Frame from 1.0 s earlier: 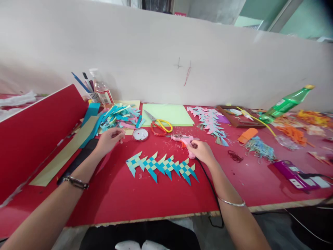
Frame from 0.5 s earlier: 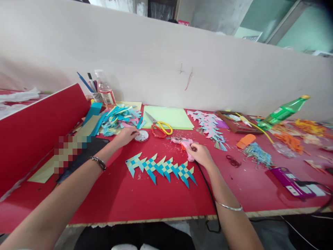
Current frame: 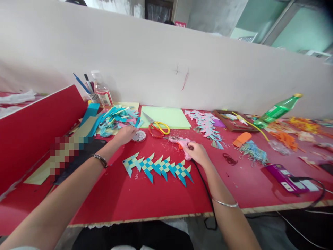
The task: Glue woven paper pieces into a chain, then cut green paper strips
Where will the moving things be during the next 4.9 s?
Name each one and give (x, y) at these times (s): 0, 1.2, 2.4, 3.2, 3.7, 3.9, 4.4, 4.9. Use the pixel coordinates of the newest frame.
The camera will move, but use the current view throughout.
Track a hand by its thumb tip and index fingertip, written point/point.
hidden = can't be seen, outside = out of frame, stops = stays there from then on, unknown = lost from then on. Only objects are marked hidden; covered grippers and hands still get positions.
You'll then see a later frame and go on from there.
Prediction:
right hand: (183, 147)/(190, 152) (184, 144)/(189, 148) (126, 145)/(126, 146) (142, 133)/(136, 130) (134, 148)/(132, 142) (132, 155)/(128, 150) (137, 156)/(133, 158) (146, 153)/(145, 151)

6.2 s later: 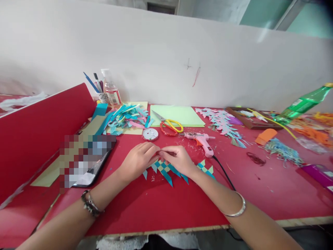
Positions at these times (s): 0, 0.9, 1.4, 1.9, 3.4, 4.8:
pink hot glue gun: (202, 140) (202, 140) (204, 140) (200, 128) (179, 146) (197, 134)
left hand: (160, 156)/(159, 154) (149, 147)/(149, 145) (140, 137)/(140, 139) (138, 135)/(137, 137) (149, 143)/(147, 143) (156, 162)/(158, 161)
right hand: (160, 152)/(157, 157) (170, 145)/(169, 150) (204, 147)/(208, 150) (196, 141)/(196, 138) (182, 157)/(185, 152) (191, 142)/(197, 139)

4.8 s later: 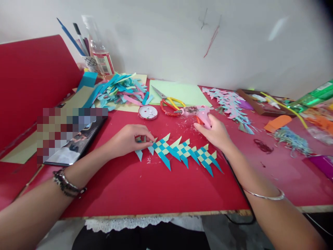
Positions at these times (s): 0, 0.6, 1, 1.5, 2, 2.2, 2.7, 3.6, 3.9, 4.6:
left hand: (152, 143)/(154, 143) (153, 146)/(155, 144) (153, 146)/(157, 145) (153, 145)/(157, 143) (151, 145)/(155, 146) (152, 146)/(154, 147) (147, 144)/(154, 147) (147, 121)/(146, 120) (152, 115)/(152, 112) (154, 113)/(154, 116)

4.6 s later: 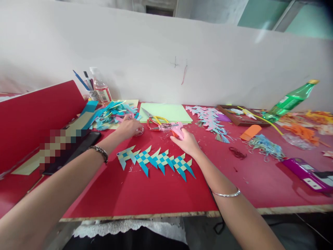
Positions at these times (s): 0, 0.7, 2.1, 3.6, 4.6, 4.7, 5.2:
pink hot glue gun: (176, 129) (176, 131) (176, 130) (171, 139) (171, 137) (171, 136) (180, 128)
left hand: (140, 130)/(141, 133) (142, 154)/(142, 155) (151, 164)/(150, 161) (146, 161)/(144, 161) (146, 161)/(144, 161) (146, 161)/(144, 161) (148, 155)/(146, 155)
right hand: (171, 137)/(177, 132) (171, 137)/(177, 134) (171, 138)/(178, 137) (175, 150)/(177, 145) (175, 149)/(174, 137) (175, 148)/(174, 135) (179, 139)/(183, 130)

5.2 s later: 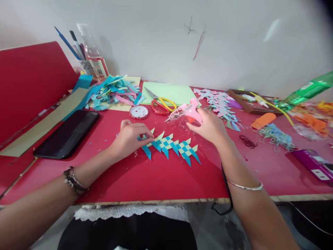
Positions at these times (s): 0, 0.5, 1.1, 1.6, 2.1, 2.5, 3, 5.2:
blue and yellow woven paper chain: (160, 144) (160, 144) (160, 144) (160, 144) (160, 144) (160, 144) (158, 145) (151, 146)
left hand: (155, 139)/(152, 139) (160, 142)/(159, 142) (158, 142)/(158, 139) (158, 143)/(158, 142) (156, 143)/(158, 144) (154, 143)/(157, 135) (136, 144)/(136, 127) unknown

